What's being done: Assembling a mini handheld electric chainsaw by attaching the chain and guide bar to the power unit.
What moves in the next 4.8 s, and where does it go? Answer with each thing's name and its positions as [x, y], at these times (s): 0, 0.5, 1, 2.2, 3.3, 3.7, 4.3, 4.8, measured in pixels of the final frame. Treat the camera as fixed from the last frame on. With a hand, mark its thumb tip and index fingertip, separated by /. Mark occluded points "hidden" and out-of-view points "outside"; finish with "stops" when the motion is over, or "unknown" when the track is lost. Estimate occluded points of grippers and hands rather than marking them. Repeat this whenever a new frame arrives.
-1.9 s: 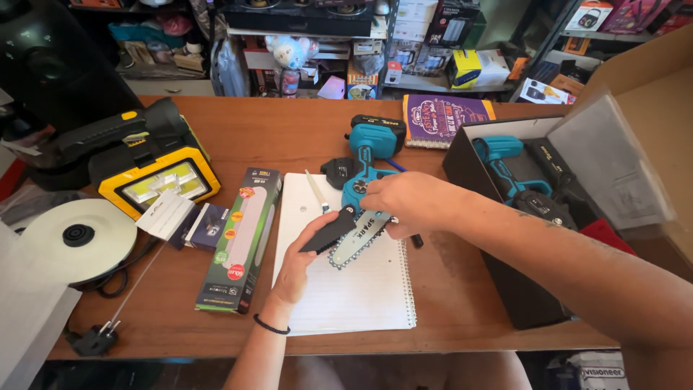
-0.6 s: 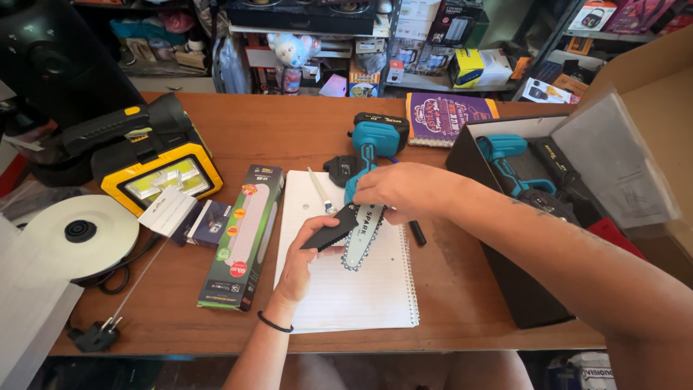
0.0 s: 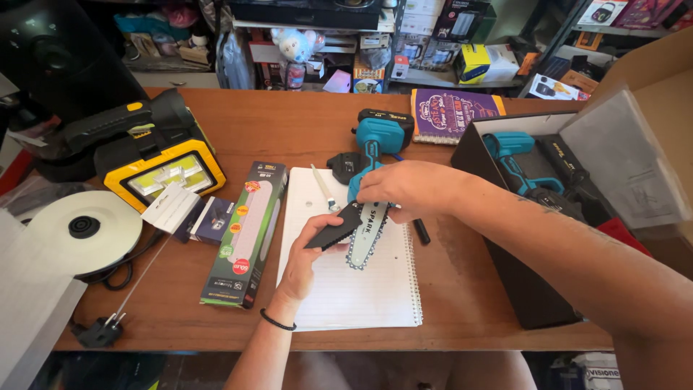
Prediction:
left hand: [318, 250]/[338, 221] [331, 256]/[343, 224] [373, 285]/[364, 227] [373, 208]/[363, 177] [372, 207]/[357, 181] [369, 208]/[355, 182] [362, 208]/[350, 172] [366, 207]/[347, 165]
right hand: [391, 213]/[362, 201] [392, 208]/[348, 194] [397, 204]/[350, 186] [389, 173]/[380, 134] [379, 192]/[383, 189] [373, 179]/[373, 174] [366, 178]/[361, 171] [348, 175]/[346, 170]

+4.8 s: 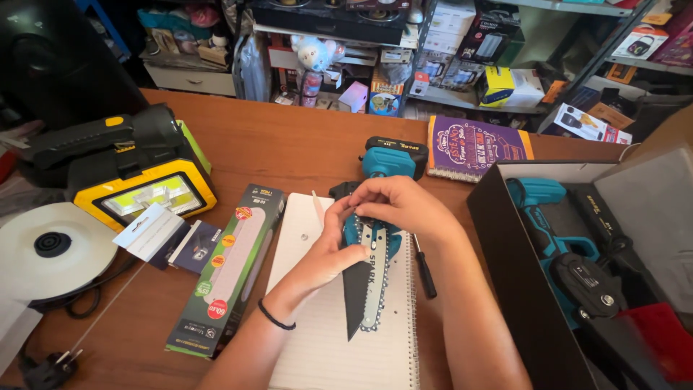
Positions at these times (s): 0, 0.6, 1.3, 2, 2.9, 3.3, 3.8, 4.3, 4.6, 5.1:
teal mini chainsaw power unit: [375, 211] [375, 212] [377, 212] [377, 205] [378, 203] [377, 202] [376, 202] [382, 205] [385, 205] [388, 202]
silver guide bar with saw chain: [374, 275] [380, 275] [382, 275] [384, 274] [384, 272] [385, 271] [383, 270] [386, 272] [387, 269] [392, 271]
left hand: [369, 251]/[353, 198] [367, 251]/[353, 197] [368, 251]/[360, 221] [367, 252]/[361, 224] [367, 252]/[361, 225] [369, 253]/[357, 225] [366, 252]/[358, 224] [369, 251]/[360, 223] [367, 251]/[358, 226] [371, 250]/[364, 225]
right hand: [352, 214]/[351, 207] [358, 212]/[358, 210] [361, 209]/[361, 209] [379, 218]/[376, 212] [381, 218]/[378, 211] [384, 217]/[379, 212] [389, 203]/[384, 189] [418, 265]/[406, 251] [382, 332]/[374, 290] [400, 297]/[407, 308]

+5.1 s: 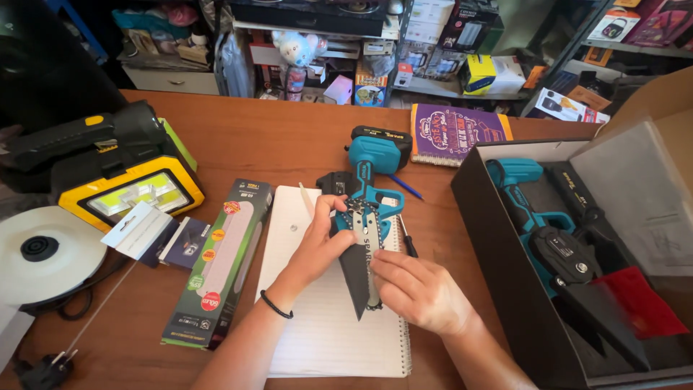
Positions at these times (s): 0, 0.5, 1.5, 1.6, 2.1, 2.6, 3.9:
left hand: [351, 236]/[344, 213] [353, 234]/[347, 214] [350, 224]/[348, 232] [349, 222]/[349, 224] [342, 227]/[357, 206] [345, 227]/[352, 225] [341, 227]/[363, 222]
right hand: [378, 277]/[385, 287] [380, 275]/[394, 292] [384, 277]/[397, 294] [387, 278]/[396, 293] [399, 275]/[387, 279] [406, 275]/[395, 285] [381, 292]/[400, 295]

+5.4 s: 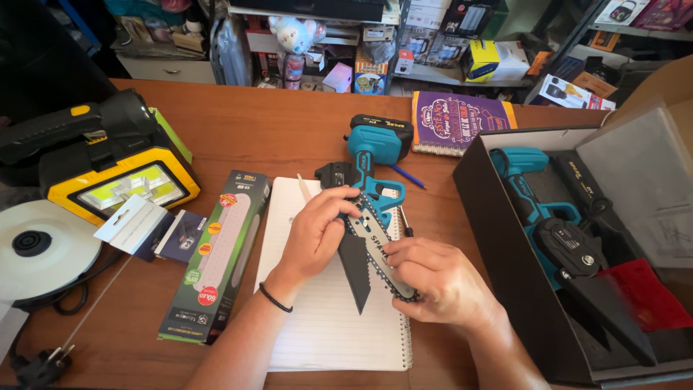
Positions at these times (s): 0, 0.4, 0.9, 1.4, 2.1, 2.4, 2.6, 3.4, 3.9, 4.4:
left hand: [335, 220]/[357, 217] [336, 220]/[355, 213] [338, 220]/[359, 214] [338, 220]/[358, 210] [337, 219]/[362, 211] [338, 219]/[363, 211] [337, 220]/[361, 208] [337, 217]/[354, 189] [338, 216]/[355, 199] [334, 218]/[352, 207]
right hand: [385, 293]/[404, 282] [388, 264]/[385, 260] [393, 263]/[393, 268] [394, 264]/[399, 271] [394, 267]/[407, 277] [389, 274]/[406, 277] [383, 272]/[400, 271] [389, 271]/[398, 272] [382, 271]/[394, 276] [393, 258]/[403, 256]

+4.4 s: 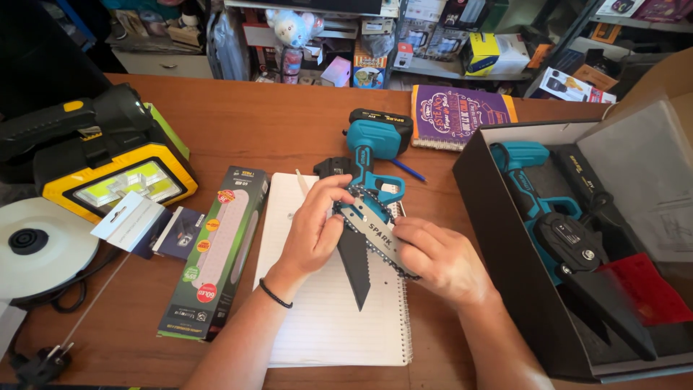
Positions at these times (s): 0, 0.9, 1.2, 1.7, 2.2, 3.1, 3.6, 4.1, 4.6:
left hand: [333, 214]/[351, 203] [360, 244]/[354, 178] [363, 243]/[358, 181] [363, 241]/[362, 182] [367, 240]/[362, 185] [370, 241]/[366, 186] [369, 239]/[369, 193] stops
right hand: [393, 254]/[402, 252] [398, 252]/[388, 237] [393, 258]/[383, 240] [393, 256]/[382, 242] [395, 252]/[384, 240] [398, 254]/[387, 240] [399, 250]/[390, 240] [394, 250]/[391, 246] [390, 248]/[395, 238]

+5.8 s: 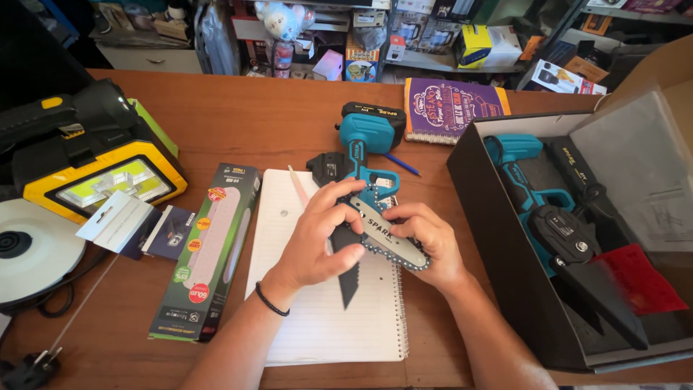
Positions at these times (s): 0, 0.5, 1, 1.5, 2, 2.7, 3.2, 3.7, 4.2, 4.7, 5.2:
silver guide bar with saw chain: [383, 231] [382, 231] [380, 236] [396, 227] [424, 201] [415, 214] stops
left hand: [366, 251]/[356, 234] [318, 215]/[348, 240] [313, 213]/[341, 237] [314, 214]/[342, 236] [324, 219]/[350, 233] [342, 226]/[355, 230] [338, 212]/[353, 202] [343, 221]/[354, 203] stops
right hand: [380, 244]/[388, 231] [379, 242]/[387, 232] [378, 245]/[385, 237] [390, 233]/[404, 227] [419, 202]/[426, 206] [436, 237]/[425, 222] [380, 237]/[381, 230] [372, 234]/[378, 234] [377, 230]/[377, 229] [413, 206]/[408, 202] [405, 238]/[411, 216]

